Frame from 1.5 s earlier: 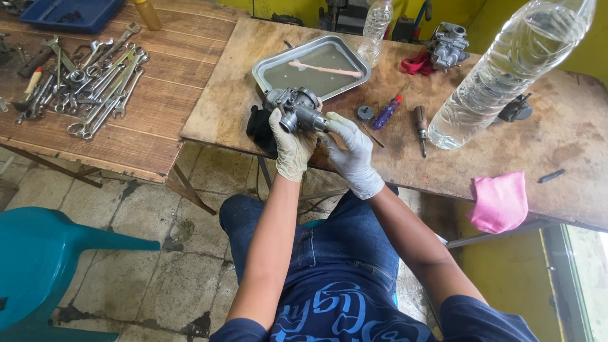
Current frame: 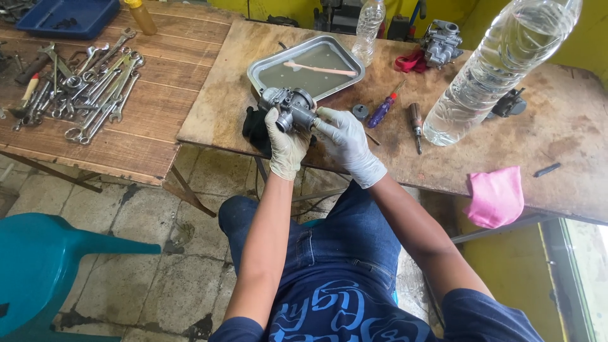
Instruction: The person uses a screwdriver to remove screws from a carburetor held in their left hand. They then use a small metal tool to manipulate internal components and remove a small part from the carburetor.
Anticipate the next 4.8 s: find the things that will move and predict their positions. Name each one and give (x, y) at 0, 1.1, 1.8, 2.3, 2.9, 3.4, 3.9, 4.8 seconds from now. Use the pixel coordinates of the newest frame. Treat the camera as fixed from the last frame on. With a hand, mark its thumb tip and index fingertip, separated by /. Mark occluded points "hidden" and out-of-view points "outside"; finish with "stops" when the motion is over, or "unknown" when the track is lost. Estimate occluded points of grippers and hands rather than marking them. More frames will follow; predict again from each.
right hand: (316, 127)/(311, 121) (317, 129)/(316, 126) (318, 124)/(317, 123) (323, 124)/(323, 122) (322, 125)/(326, 122) (318, 126)/(323, 123) (316, 128)/(318, 125) (317, 125)/(327, 116)

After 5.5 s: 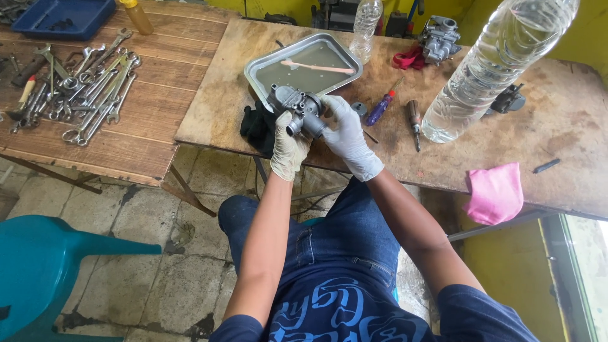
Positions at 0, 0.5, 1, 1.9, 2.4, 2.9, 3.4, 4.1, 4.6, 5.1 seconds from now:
grey metal carburetor: (299, 109) (316, 104) (344, 105) (343, 111) (350, 108) (352, 107) (348, 107) (347, 106) stops
round dark carburetor cap: (359, 108) hidden hidden hidden hidden hidden hidden (366, 96) (354, 89) (348, 91)
left hand: (290, 112)/(292, 104) (282, 107)/(311, 95) (291, 103)/(302, 91) (354, 126)/(330, 92) (350, 118)/(351, 101) (353, 115)/(351, 102) (347, 109)/(345, 102) (349, 112)/(348, 100) (350, 112)/(353, 95) (347, 112)/(342, 99)
right hand: (305, 120)/(312, 103) (319, 111)/(328, 104) (361, 105)/(359, 103) (355, 104)/(355, 113) (350, 108)/(353, 112) (353, 105)/(358, 112) (364, 88)/(360, 103) (352, 106)/(355, 93) (345, 98)/(351, 83) (345, 102)/(347, 84)

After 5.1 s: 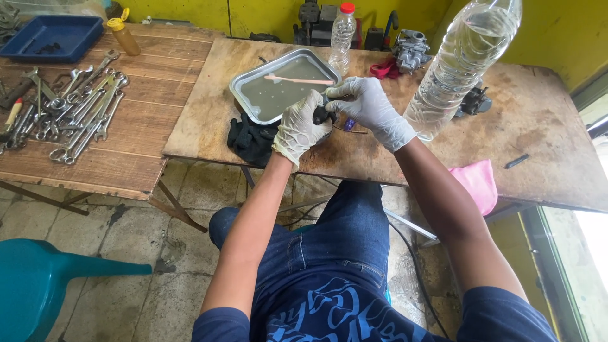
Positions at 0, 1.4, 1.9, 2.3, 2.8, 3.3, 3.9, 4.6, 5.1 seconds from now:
left hand: (327, 119)/(321, 107) (336, 112)/(325, 106) (337, 117)/(298, 74) (338, 115)/(305, 75) (339, 111)/(308, 74) (338, 122)/(308, 76) (336, 117)/(305, 78) (333, 120)/(311, 80) (329, 115)/(301, 77)
right hand: (324, 110)/(325, 93) (323, 111)/(324, 95) (318, 108)/(314, 96) (331, 109)/(309, 96) (333, 108)/(311, 99) (311, 100)/(324, 98) (307, 94)/(332, 107) (315, 101)/(330, 104) (313, 97)/(334, 101)

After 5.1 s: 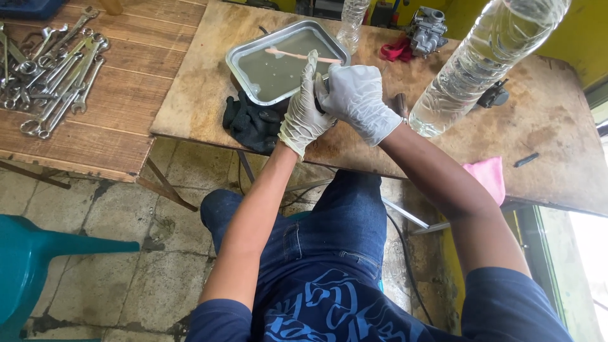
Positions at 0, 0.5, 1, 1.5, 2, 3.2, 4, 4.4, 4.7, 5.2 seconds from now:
left hand: (336, 100)/(308, 55) (338, 105)/(317, 58) (338, 101)/(322, 57) (343, 102)/(319, 53) (338, 104)/(317, 60) (353, 112)/(309, 56) (284, 98)/(258, 77) (279, 85)/(300, 86) (289, 103)/(293, 101) (303, 110)/(293, 76)
right hand: (320, 78)/(341, 84) (322, 86)/(340, 89) (322, 101)/(332, 90) (323, 93)/(336, 86) (324, 85)/(342, 88) (330, 79)/(340, 86) (342, 75)/(345, 80) (337, 75)/(333, 85) (330, 79)/(325, 95) (328, 73)/(322, 89)

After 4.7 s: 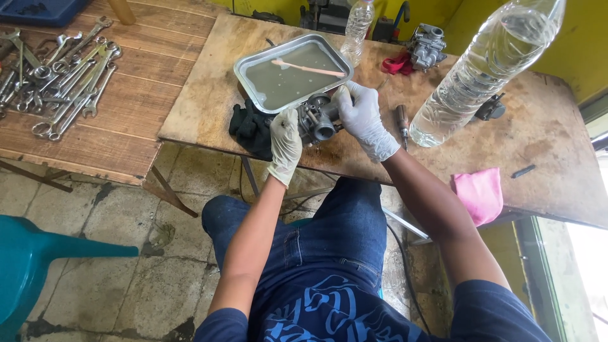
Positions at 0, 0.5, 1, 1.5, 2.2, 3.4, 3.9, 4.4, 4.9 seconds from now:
grey metal carburetor: (317, 118) (318, 110) (313, 108) (314, 110) (317, 115) (310, 96) (315, 106) (310, 100) (313, 113)
left hand: (295, 111)/(299, 110) (311, 118)/(301, 86) (323, 124)/(299, 89) (312, 126)/(269, 64) (327, 138)/(304, 85) (317, 108)/(268, 57) (328, 129)/(317, 90) (325, 124)/(298, 78) (312, 129)/(311, 96)
right hand: (335, 90)/(331, 104) (334, 83)/(328, 99) (335, 73)/(330, 94) (343, 74)/(330, 77) (330, 84)/(335, 92) (348, 71)/(335, 81) (337, 74)/(330, 88) (339, 73)/(323, 85) (327, 86)/(324, 98)

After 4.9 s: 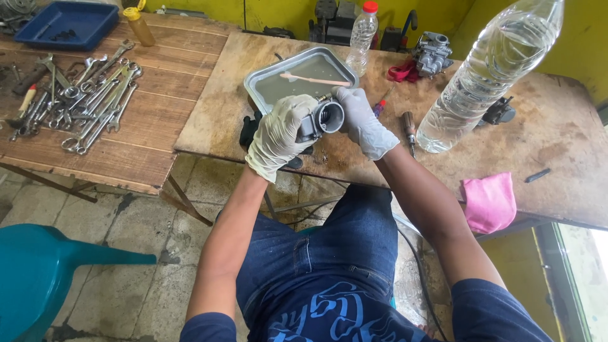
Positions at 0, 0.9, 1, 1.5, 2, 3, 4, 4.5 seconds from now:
grey metal carburetor: (319, 121) (308, 128) (309, 128) (323, 124) (310, 114) (309, 120) (321, 121) (312, 124)
left hand: (318, 136)/(315, 104) (317, 136)/(301, 114) (318, 137)/(302, 115) (317, 122)/(321, 110) (311, 101)/(292, 79) (292, 108)/(299, 100) (316, 132)/(316, 120) (325, 136)/(307, 101)

